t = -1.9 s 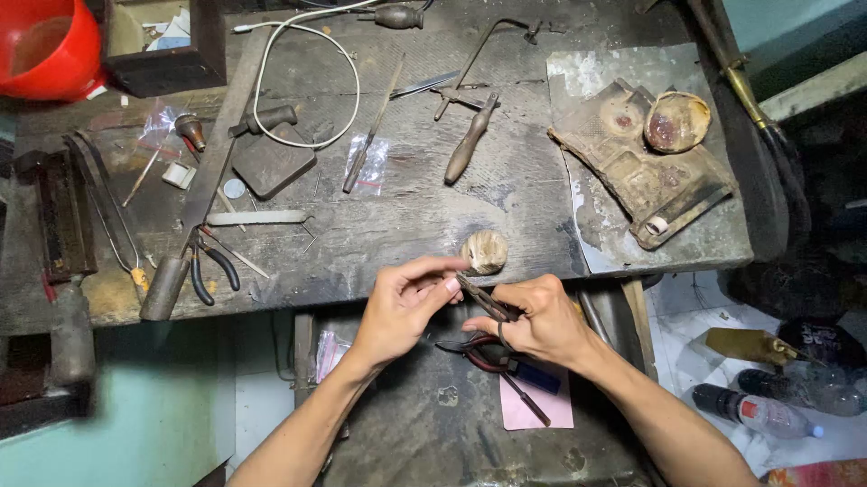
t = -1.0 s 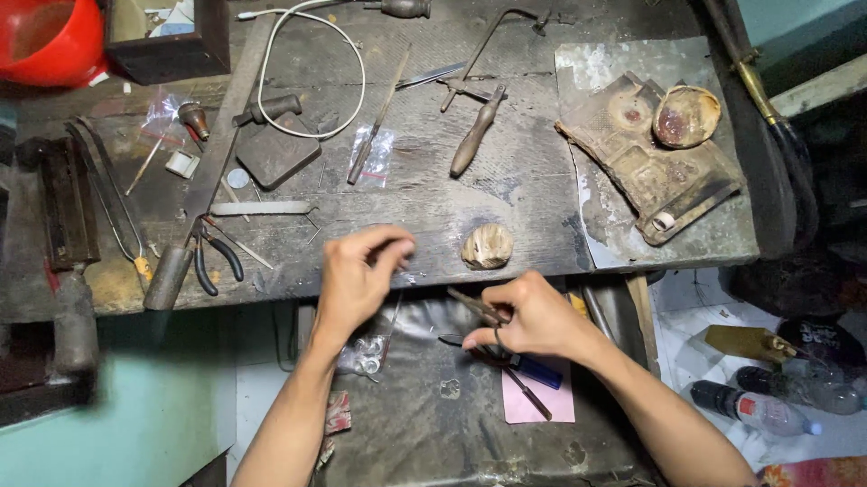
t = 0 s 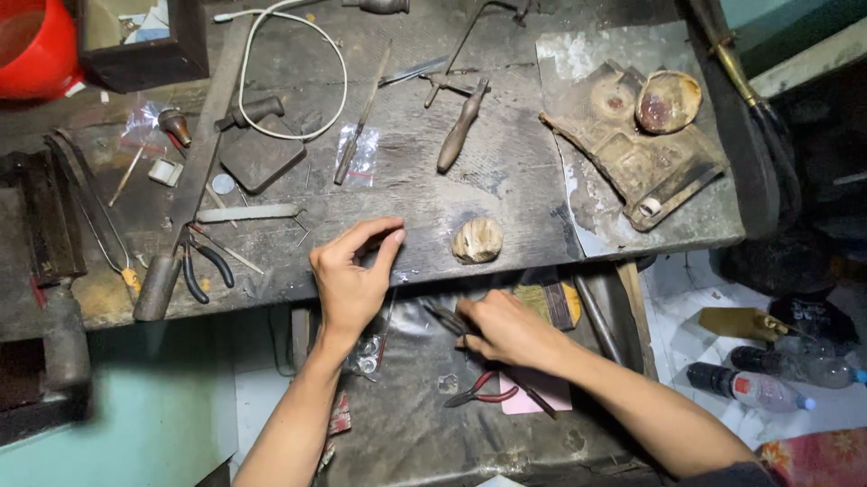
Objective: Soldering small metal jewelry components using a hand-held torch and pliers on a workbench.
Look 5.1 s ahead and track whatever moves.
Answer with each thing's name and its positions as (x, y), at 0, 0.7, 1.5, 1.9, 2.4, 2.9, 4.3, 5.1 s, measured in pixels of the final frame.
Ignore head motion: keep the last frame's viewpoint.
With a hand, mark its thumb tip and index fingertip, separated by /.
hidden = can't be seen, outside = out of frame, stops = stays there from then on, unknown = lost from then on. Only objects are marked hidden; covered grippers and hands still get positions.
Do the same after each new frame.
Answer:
dark metal scissors: (450, 321) (440, 357) stops
small square container: (165, 172) (165, 172) (165, 172) (165, 172) (165, 172) (165, 172) (165, 172) (100, 93)
dark steel block: (263, 156) (263, 156) (263, 156) (263, 156) (263, 156) (254, 152) (268, 97) (268, 97)
left hand: (400, 231)/(403, 225) (463, 302)/(461, 281) (453, 302)/(446, 271) (448, 295)/(445, 267) (274, 179)/(225, 139) (284, 159)/(223, 147) (189, 264)/(136, 256) (106, 112)/(80, 77)
right hand: (467, 345)/(471, 327) (472, 289)/(460, 282) (467, 301)/(460, 295) (472, 289)/(469, 287) (488, 270)/(486, 274) stops

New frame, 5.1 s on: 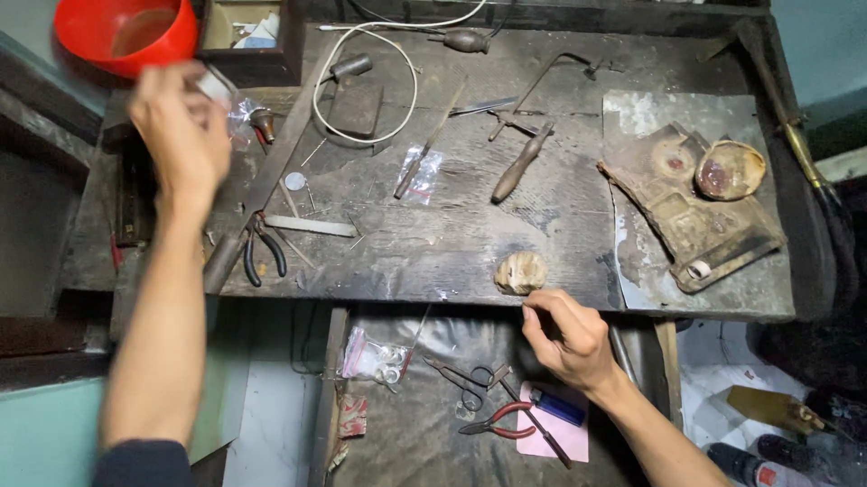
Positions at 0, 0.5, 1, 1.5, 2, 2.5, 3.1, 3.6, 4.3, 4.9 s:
small square container: (214, 87) (137, 29) (130, 6) (129, 8) (383, 231) (451, 279) stops
thin file with wooden handle: (428, 142) (428, 142) (428, 142) (428, 142) (428, 142) (428, 142) (428, 142) (428, 142) (428, 142) (408, 131)
steel tweezers: (484, 107) (484, 107) (484, 107) (484, 107) (484, 107) (484, 107) (484, 107) (484, 107) (504, 252) (531, 325)
left hand: (214, 103)/(201, 71) (159, 41)/(124, 17) (137, 19)/(120, 10) (150, 17)/(118, 3) (383, 239)/(385, 215) (442, 300)/(435, 251) (429, 294)/(421, 260) (434, 162)/(435, 149) (480, 289)/(481, 291) (390, 179)/(399, 177)
right hand: (528, 309)/(529, 307) (527, 312)/(528, 309) (526, 309)/(528, 308) (525, 310)/(527, 307) (537, 300)/(535, 303) (573, 285)/(570, 289) (575, 274)/(573, 276) (570, 273)/(575, 276) (544, 313)/(556, 299) (519, 314)/(519, 310)

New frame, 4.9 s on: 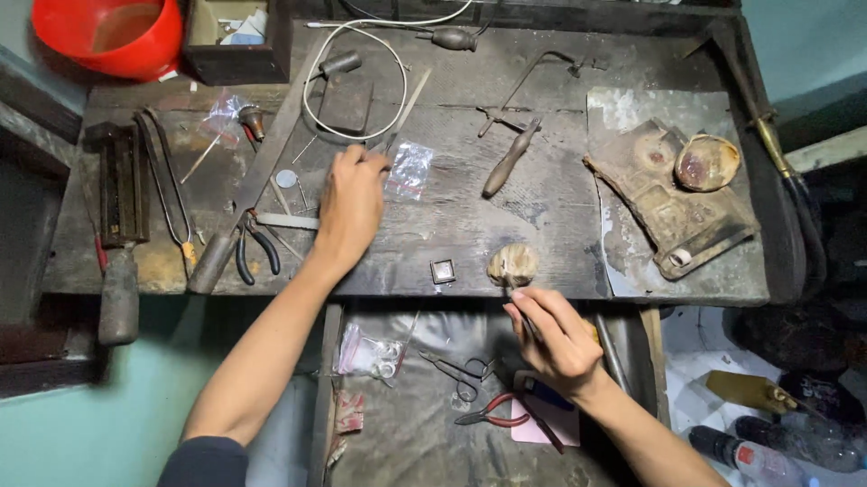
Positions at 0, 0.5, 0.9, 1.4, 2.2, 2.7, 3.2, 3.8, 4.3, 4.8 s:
thin file with wooden handle: (398, 126) (299, 223) (311, 192) (311, 192) (340, 190) (305, 190) stops
flat white stick: (290, 221) (290, 221) (322, 229) (298, 195) stops
small clear zip bag: (409, 170) (409, 170) (409, 170) (414, 162) (310, 51) stops
steel tweezers: (523, 313) (518, 310) (525, 315) (525, 313) (539, 308) (528, 309) (523, 304) (478, 294) (466, 288) (465, 291)
left hand: (379, 175)/(388, 173) (312, 272)/(315, 260) (349, 217)/(320, 221) (417, 193)/(408, 170) (370, 198)/(376, 177) (377, 248)/(392, 231) (433, 276)/(432, 248) (449, 286)/(440, 265) stops
right hand: (510, 303)/(510, 298) (509, 303)/(508, 301) (514, 306)/(513, 303) (515, 304)/(515, 303) (526, 297)/(528, 293) (517, 303)/(518, 298) (513, 299)/(519, 294) (473, 297)/(473, 291) (461, 292)/(458, 289) (459, 294)/(456, 291)

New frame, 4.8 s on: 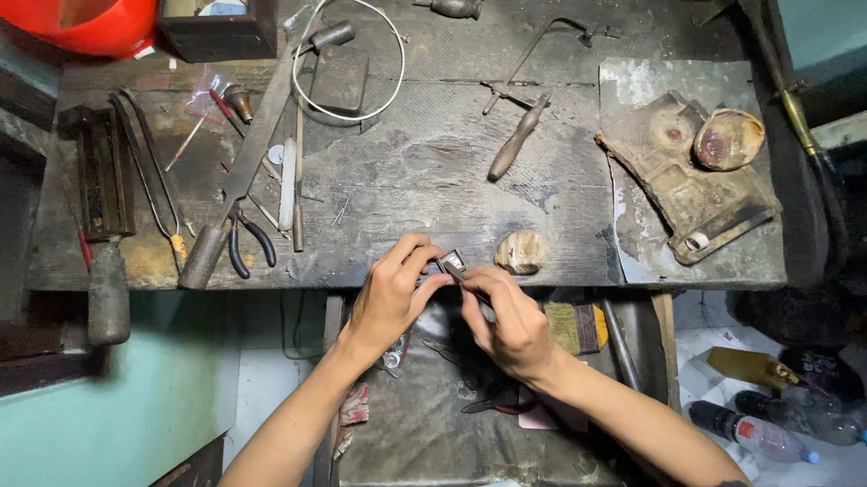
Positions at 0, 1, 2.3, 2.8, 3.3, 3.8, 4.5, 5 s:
steel tweezers: (473, 285) (582, 273) (592, 268) (558, 285) (468, 272) stops
right hand: (465, 287)/(463, 284) (589, 283)/(593, 261) (589, 268)/(589, 266) (565, 295)/(561, 299) (470, 280)/(473, 283) (474, 278)/(482, 278) (477, 283)/(482, 283) (481, 281)/(483, 286)

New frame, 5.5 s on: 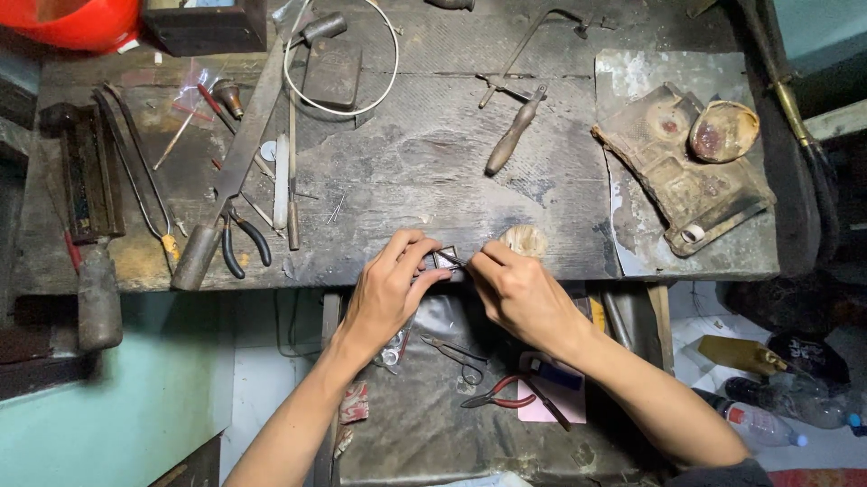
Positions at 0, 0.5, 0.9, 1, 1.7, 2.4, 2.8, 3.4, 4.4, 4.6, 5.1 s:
small square container: (446, 257) (452, 164) (438, 91) stops
steel tweezers: (465, 265) (595, 287) (668, 305) (684, 309) (694, 272) (689, 267) (692, 269) (693, 268) (683, 289) (622, 278) (410, 186)
left hand: (446, 270)/(438, 247) (455, 169)/(452, 149) (443, 123)/(448, 75) (462, 171)/(469, 136) (479, 347)/(502, 338) (476, 344)/(495, 340) (476, 345)/(492, 340) (471, 343)/(488, 338) (468, 342)/(484, 338) (476, 345)/(484, 337) (462, 348)/(474, 346)
right hand: (479, 279)/(481, 284) (602, 299)/(603, 294) (673, 311)/(672, 313) (687, 306)/(684, 307) (692, 269)/(692, 263) (688, 267)/(696, 267) (692, 273)/(693, 274) (691, 270)/(691, 283) (676, 276)/(678, 272) (615, 277)/(619, 270) (423, 211)/(415, 190)

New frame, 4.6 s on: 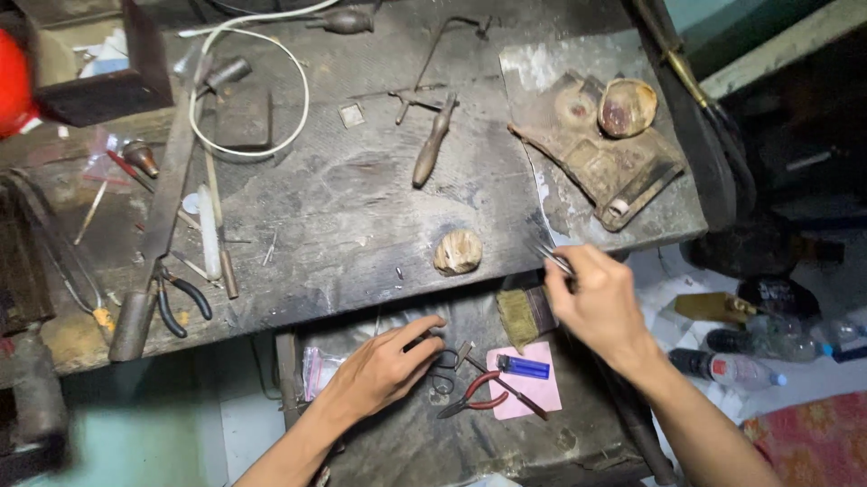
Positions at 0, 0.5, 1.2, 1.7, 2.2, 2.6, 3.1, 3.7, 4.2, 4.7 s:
steel tweezers: (558, 262) (341, 212) (297, 204) stops
brass gas torch: (672, 55) (672, 55) (672, 55) (672, 55) (674, 51) (728, 63) (797, 289) (786, 284) (734, 264) (729, 285)
blue lighter: (524, 367) (524, 367) (524, 367) (524, 367) (524, 367) (524, 367) (524, 367) (571, 401) (612, 433) hidden
left hand: (431, 355)/(437, 346) (421, 360)/(432, 356) (454, 399)/(470, 363) (439, 415)/(451, 380) (431, 406)/(462, 385) (503, 384)/(547, 378) (803, 361)/(787, 305) (741, 311)/(724, 332) (707, 298)/(701, 323) (694, 326)/(697, 293)
right hand: (550, 263)/(553, 255) (356, 234)/(344, 215) (575, 381)/(564, 379) (673, 304)/(703, 280) (678, 108)/(708, 75) (740, 103)/(744, 111) (744, 360)/(739, 331) (531, 435)/(537, 432) (622, 452)/(618, 418) (800, 267)/(769, 280)

